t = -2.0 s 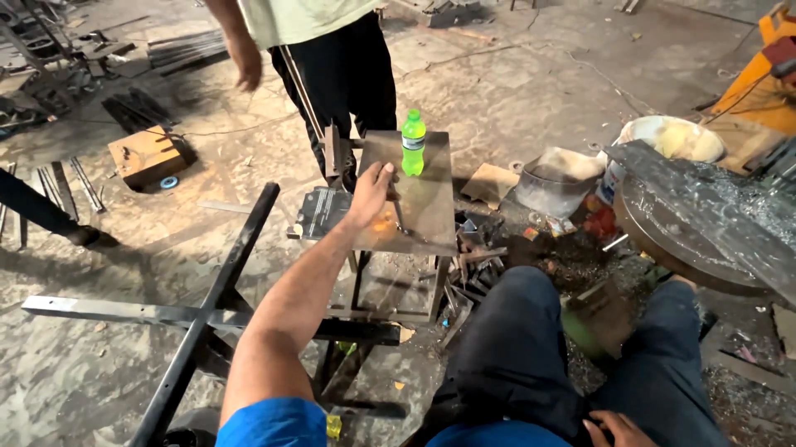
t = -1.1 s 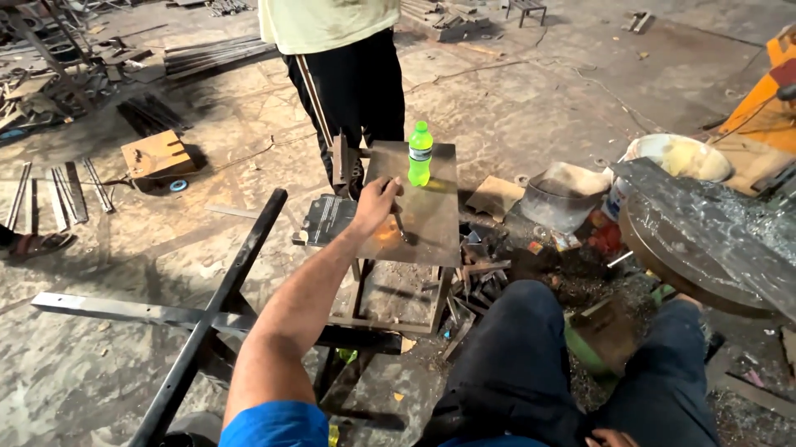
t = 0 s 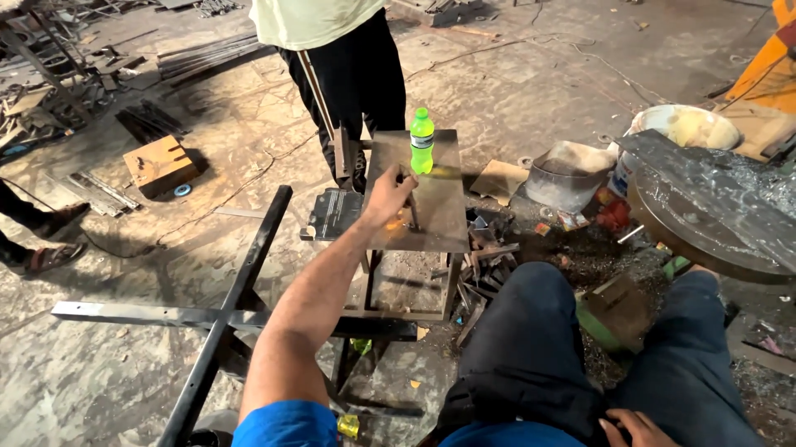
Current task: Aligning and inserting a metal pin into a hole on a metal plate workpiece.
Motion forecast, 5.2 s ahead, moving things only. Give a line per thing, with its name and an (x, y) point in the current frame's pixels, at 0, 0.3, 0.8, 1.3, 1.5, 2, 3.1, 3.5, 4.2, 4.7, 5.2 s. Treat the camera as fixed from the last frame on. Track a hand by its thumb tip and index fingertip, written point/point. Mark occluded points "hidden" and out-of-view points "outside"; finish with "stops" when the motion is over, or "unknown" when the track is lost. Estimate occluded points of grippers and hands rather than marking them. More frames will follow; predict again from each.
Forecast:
metal rod with small head: (412, 202) (408, 206) (384, 206) (394, 203) (396, 200) (375, 203) (399, 202) (410, 202) (391, 204) (411, 202) (402, 201)
left hand: (418, 179)/(409, 181) (408, 173)/(412, 176) (403, 180)/(389, 186) (397, 163)/(400, 169) (401, 170)/(402, 172) (388, 169)/(381, 180) (399, 168)/(387, 180) (407, 171)/(395, 179) (382, 168)/(392, 172) (410, 177)/(403, 182) (397, 173)/(386, 181)
right hand: (600, 421)/(604, 407) (600, 421)/(607, 409) (600, 394)/(610, 389) (603, 415)/(609, 403) (602, 408)/(608, 396) (615, 399)/(623, 392) (627, 421)/(631, 408) (615, 425)/(620, 410) (592, 420)/(597, 409) (604, 426)/(611, 415) (613, 428)/(620, 417)

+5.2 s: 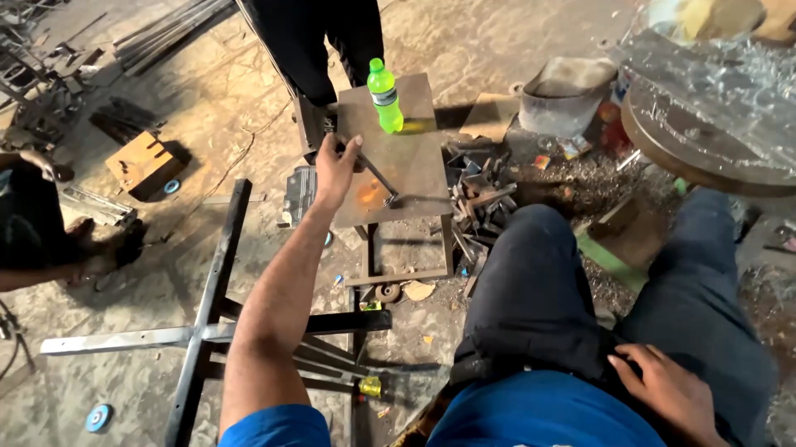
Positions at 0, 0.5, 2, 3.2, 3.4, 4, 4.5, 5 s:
metal rod with small head: (371, 168) (389, 176) (361, 185) (362, 179) (365, 175) (375, 175) (356, 175) (370, 175)
left hand: (360, 139)/(351, 149) (389, 138)/(390, 140) (358, 146)/(355, 155) (349, 136)/(361, 136) (355, 138)/(360, 143) (370, 139)/(373, 146) (357, 131)/(356, 142) (371, 143)/(373, 143)
right hand: (615, 363)/(621, 350) (610, 374)/(613, 358) (611, 323)/(618, 316) (612, 332)/(618, 325) (625, 351)/(630, 338) (604, 344)/(610, 334) (595, 354)/(602, 345) (610, 348)/(615, 339)

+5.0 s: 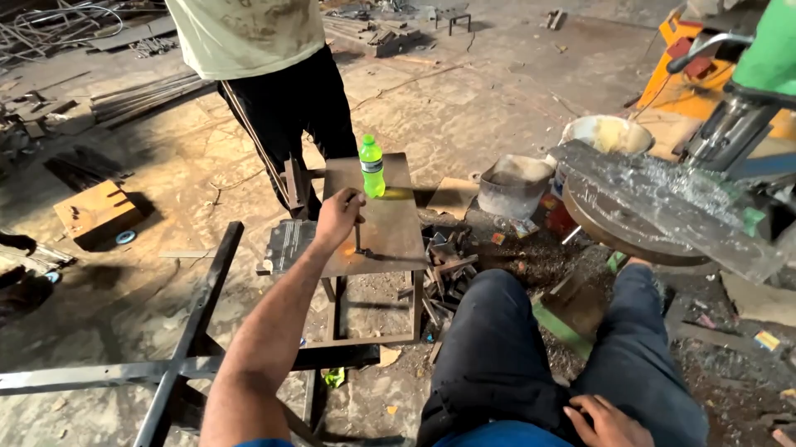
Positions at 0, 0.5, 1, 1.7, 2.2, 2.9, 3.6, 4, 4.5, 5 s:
left hand: (361, 198)/(363, 199) (362, 201)/(350, 211) (363, 197)/(371, 199) (351, 202)/(356, 205) (358, 205)/(352, 216) (336, 197)/(344, 200) (352, 197)/(354, 205) (350, 200)/(356, 209) (346, 201)/(352, 211) (342, 200)/(348, 204)

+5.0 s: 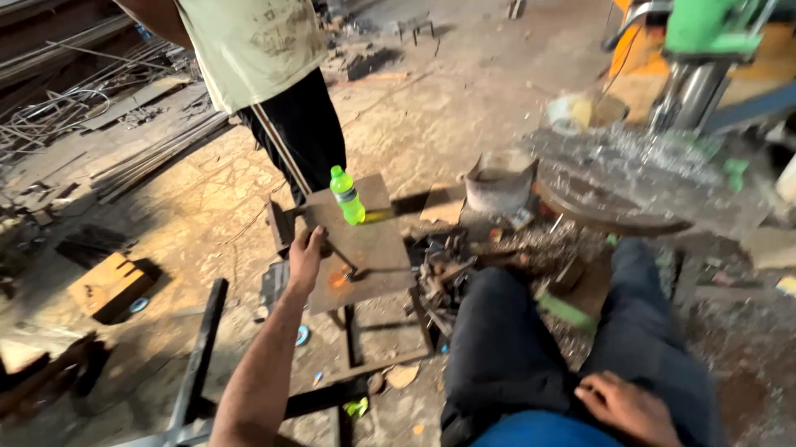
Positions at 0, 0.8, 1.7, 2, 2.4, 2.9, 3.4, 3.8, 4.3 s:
left hand: (318, 228)/(326, 230) (325, 223)/(332, 231) (322, 225)/(332, 225) (329, 226)/(334, 232) (325, 229)/(333, 224) (331, 226)/(337, 227) (329, 227)/(322, 238) (338, 229)/(342, 232) (324, 225)/(323, 234)

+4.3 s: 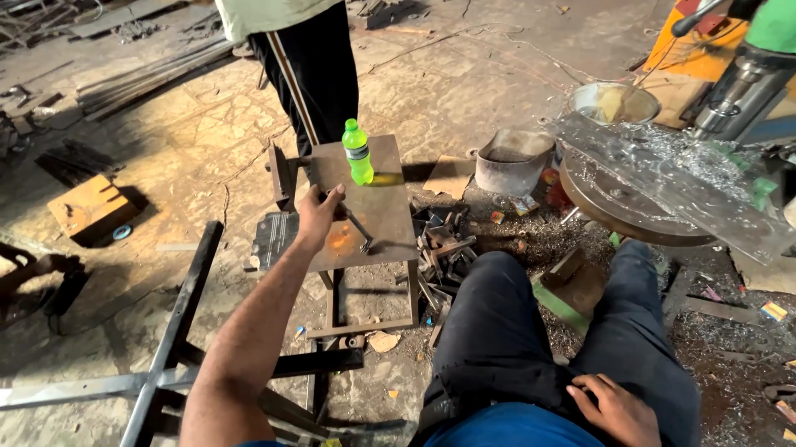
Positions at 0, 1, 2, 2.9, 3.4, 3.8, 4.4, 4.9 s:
metal rod with small head: (352, 219) (345, 208) (342, 205) (337, 211) (323, 207) (337, 210) stops
left hand: (340, 185)/(336, 193) (335, 174)/(339, 178) (338, 175)/(337, 182) (329, 172)/(340, 177) (324, 172)/(323, 177) (344, 178)/(345, 179) (329, 171)/(322, 183) (337, 174)/(336, 180)
right hand: (572, 389)/(577, 380) (582, 377)/(583, 364) (625, 341)/(608, 332) (581, 370)/(573, 361) stops

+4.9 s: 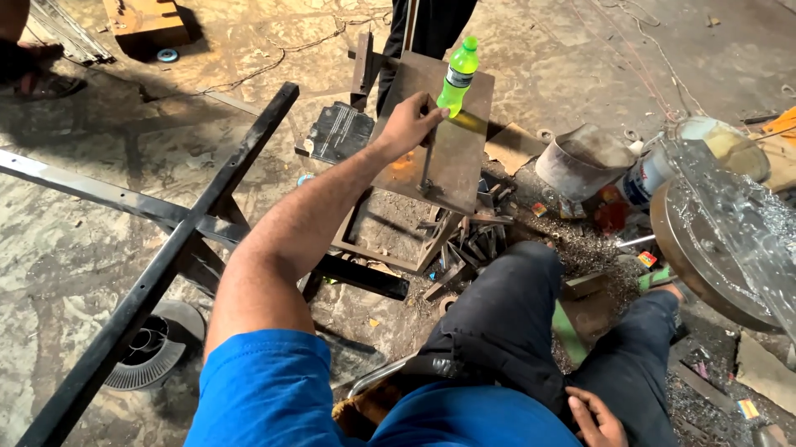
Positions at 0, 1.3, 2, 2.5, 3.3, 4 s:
metal rod with small head: (430, 149) (442, 168) (428, 155) (437, 157) (448, 67) (426, 160)
left hand: (445, 110)/(437, 116) (469, 148)/(444, 152) (446, 148)/(426, 159) (452, 162)/(439, 165) (490, 129)/(485, 113) (447, 139)/(433, 158)
right hand: (573, 399)/(569, 388) (552, 392)/(552, 385) (554, 396)/(550, 387) (547, 406)/(545, 398) (567, 407)/(563, 396) (555, 402)/(552, 393)

